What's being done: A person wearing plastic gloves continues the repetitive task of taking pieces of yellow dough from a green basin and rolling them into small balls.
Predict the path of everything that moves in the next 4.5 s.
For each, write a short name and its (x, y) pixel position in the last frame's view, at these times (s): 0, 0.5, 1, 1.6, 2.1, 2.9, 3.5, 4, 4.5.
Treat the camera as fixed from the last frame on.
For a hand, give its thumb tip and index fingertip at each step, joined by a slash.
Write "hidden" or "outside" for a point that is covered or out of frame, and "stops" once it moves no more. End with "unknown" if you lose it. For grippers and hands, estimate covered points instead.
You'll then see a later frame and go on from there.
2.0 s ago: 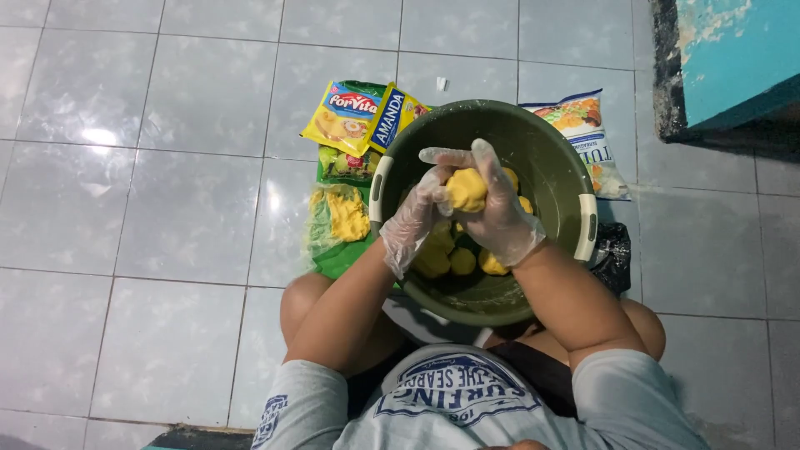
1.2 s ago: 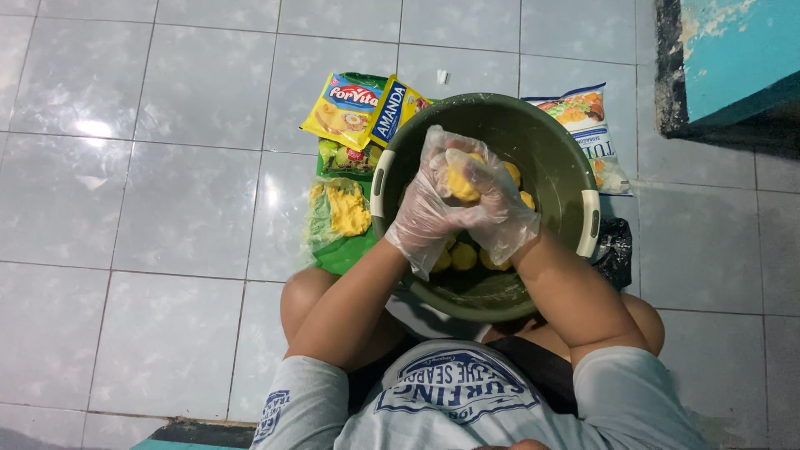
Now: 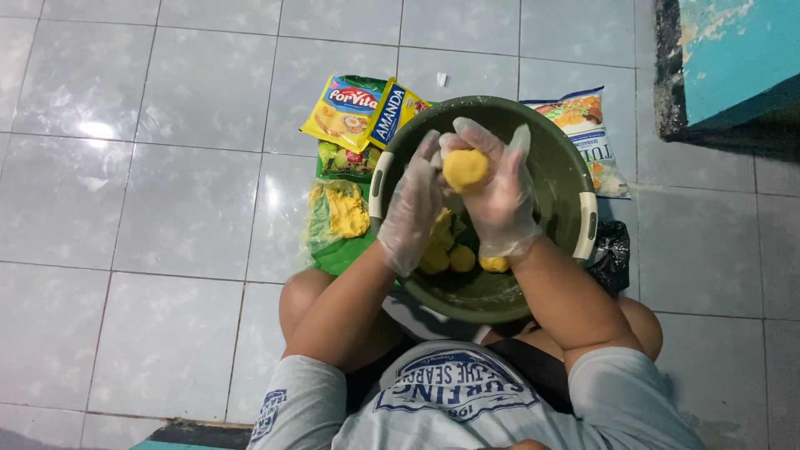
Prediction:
yellow dough ball: (465, 170) (445, 180) (447, 176) (442, 168) (439, 164) (441, 163) (466, 156) (430, 168) (445, 153)
left hand: (477, 194)/(449, 132) (436, 167)/(467, 165) (401, 151)/(466, 153) (399, 155)/(448, 146) (398, 146)/(452, 137) (390, 159)/(446, 143) (402, 153)/(466, 154) (384, 142)/(436, 138) (394, 157)/(443, 145)
right hand: (525, 148)/(462, 123) (425, 192)/(415, 145) (459, 183)/(464, 112) (427, 185)/(484, 104) (408, 189)/(424, 127) (451, 140)/(449, 101) (430, 166)/(438, 131) (460, 156)/(433, 118) (412, 168)/(433, 109)

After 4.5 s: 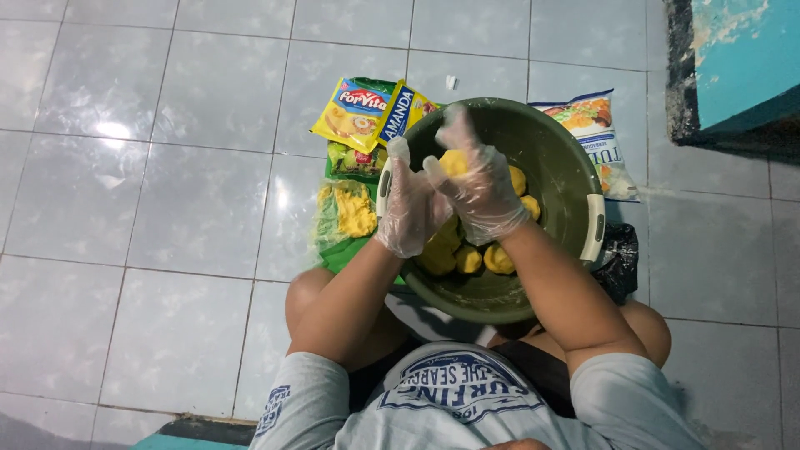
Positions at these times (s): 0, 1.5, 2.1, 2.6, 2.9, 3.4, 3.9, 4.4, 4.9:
yellow dough ball: (455, 165) (461, 161) (461, 162) (481, 154) (438, 181) (499, 192) (495, 217) stops
left hand: (404, 166)/(452, 155) (448, 195)/(452, 172) (439, 192)/(450, 172) (405, 151)/(460, 144) (414, 148)/(445, 152) (384, 187)/(400, 138) (383, 175)/(394, 132) (504, 218)/(493, 218) (466, 196)/(448, 202)
right hand: (421, 179)/(444, 121) (466, 163)/(479, 97) (438, 194)/(444, 120) (452, 160)/(456, 138) (469, 159)/(477, 123) (482, 163)/(480, 160) (551, 161)/(524, 154) (576, 115)/(542, 83) (486, 136)/(485, 126)

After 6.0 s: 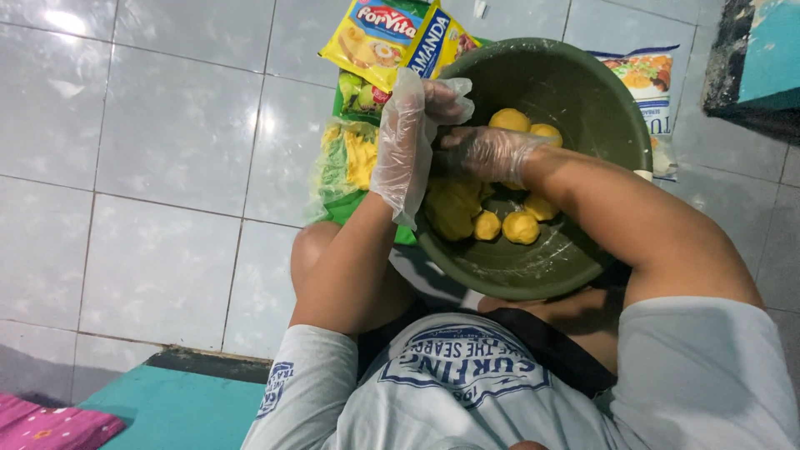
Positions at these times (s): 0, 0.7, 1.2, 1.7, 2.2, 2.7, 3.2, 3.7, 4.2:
yellow dough piece: hidden hidden hidden (514, 131) (502, 137) (533, 134) (522, 153) (511, 157) (501, 157)
left hand: (405, 92)/(448, 100) (419, 84)/(459, 100) (457, 103)/(473, 97) (503, 104)/(497, 82) (497, 160)/(483, 108) (494, 138)/(507, 71) (492, 116)/(563, 109) (493, 149)/(536, 120) (531, 141)/(528, 162)
right hand: (449, 165)/(436, 165) (463, 173)/(460, 148) (478, 104)/(479, 113) (497, 152)/(521, 104) (594, 94)/(561, 63) (524, 98)/(531, 94) (509, 149)/(550, 80) (505, 180)/(562, 86) (635, 104)/(650, 55)

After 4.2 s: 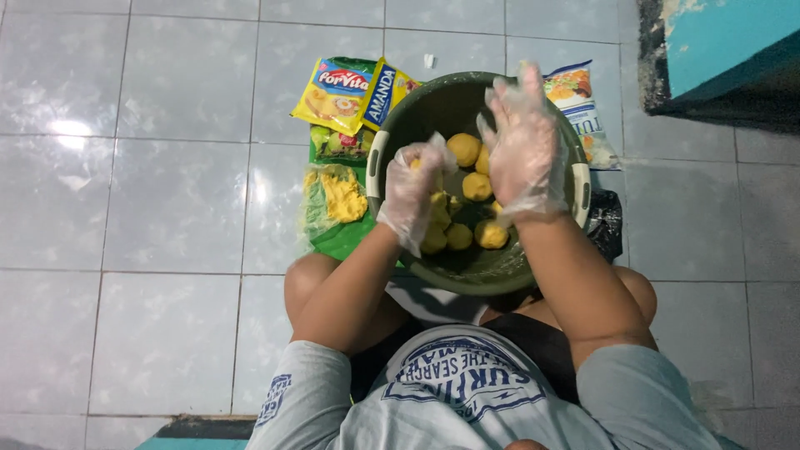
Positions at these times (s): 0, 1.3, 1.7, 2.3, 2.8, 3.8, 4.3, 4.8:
yellow dough piece: (422, 169) (443, 177) (445, 167) (458, 155) (466, 143) (448, 168) (437, 169) (438, 162)
left hand: (442, 151)/(448, 170) (410, 152)/(458, 154) (383, 155)/(443, 144) (364, 158)/(444, 129) (351, 165)/(419, 132) (395, 161)/(448, 147) (397, 137)/(454, 135) (419, 154)/(439, 138)
right hand: (511, 104)/(529, 67) (411, 210)/(413, 156) (453, 174)/(430, 124) (438, 134)/(439, 108) (436, 147)/(449, 121) (415, 182)/(418, 137) (471, 131)/(439, 106) (403, 169)/(406, 131)

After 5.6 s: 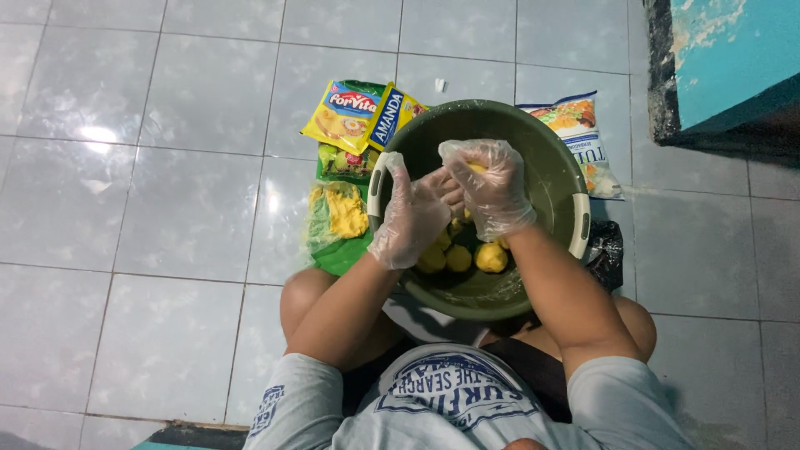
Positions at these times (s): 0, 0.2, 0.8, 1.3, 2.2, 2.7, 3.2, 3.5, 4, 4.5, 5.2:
yellow dough piece: (478, 169) (447, 174) (447, 166) (474, 152) (442, 172) (460, 180) (446, 178) (471, 166) (455, 167) (449, 176) (458, 163)
left hand: (394, 167)/(459, 158) (445, 191)/(452, 173) (434, 180)/(446, 150) (392, 159)/(446, 144) (446, 188)/(443, 160) (385, 165)/(431, 150) (394, 159)/(451, 146) (395, 154)/(460, 150) (386, 153)/(474, 142) (394, 149)/(467, 143) (412, 145)/(467, 144)
right hand: (444, 158)/(452, 150) (436, 182)/(445, 124) (433, 145)/(434, 118) (446, 143)/(458, 136) (420, 183)/(426, 136) (454, 155)/(452, 159) (423, 182)/(419, 156) (486, 126)/(469, 136) (418, 159)/(420, 126) (439, 147)/(432, 124) (475, 143)/(458, 103)

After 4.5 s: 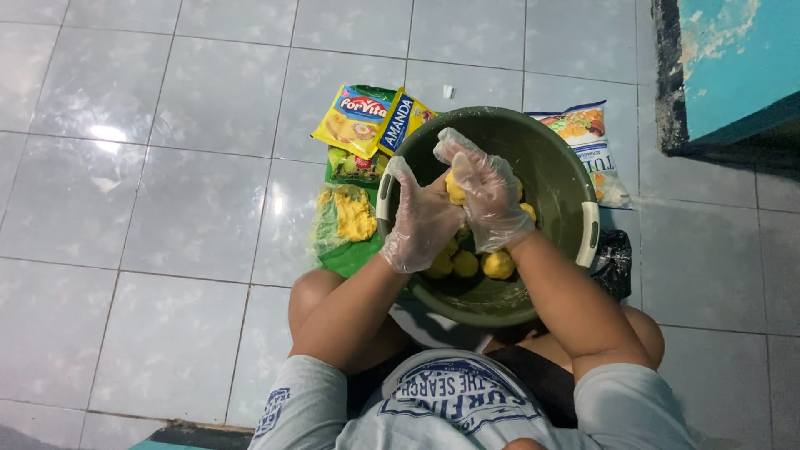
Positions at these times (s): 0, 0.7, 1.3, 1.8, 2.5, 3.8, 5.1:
yellow dough piece: (459, 186) (469, 174) (468, 175) (490, 167) (457, 197) (454, 200) (460, 183)
left hand: (405, 159)/(477, 154) (423, 156)/(477, 155) (430, 152)/(472, 153) (434, 159)/(464, 160) (439, 162)/(442, 181) (483, 199)/(454, 144) (440, 191)/(432, 163)
right hand: (449, 158)/(443, 135) (487, 155)/(470, 115) (448, 187)/(450, 134) (471, 143)/(481, 152) (450, 172)/(450, 132) (443, 182)/(438, 160) (450, 201)/(456, 147)

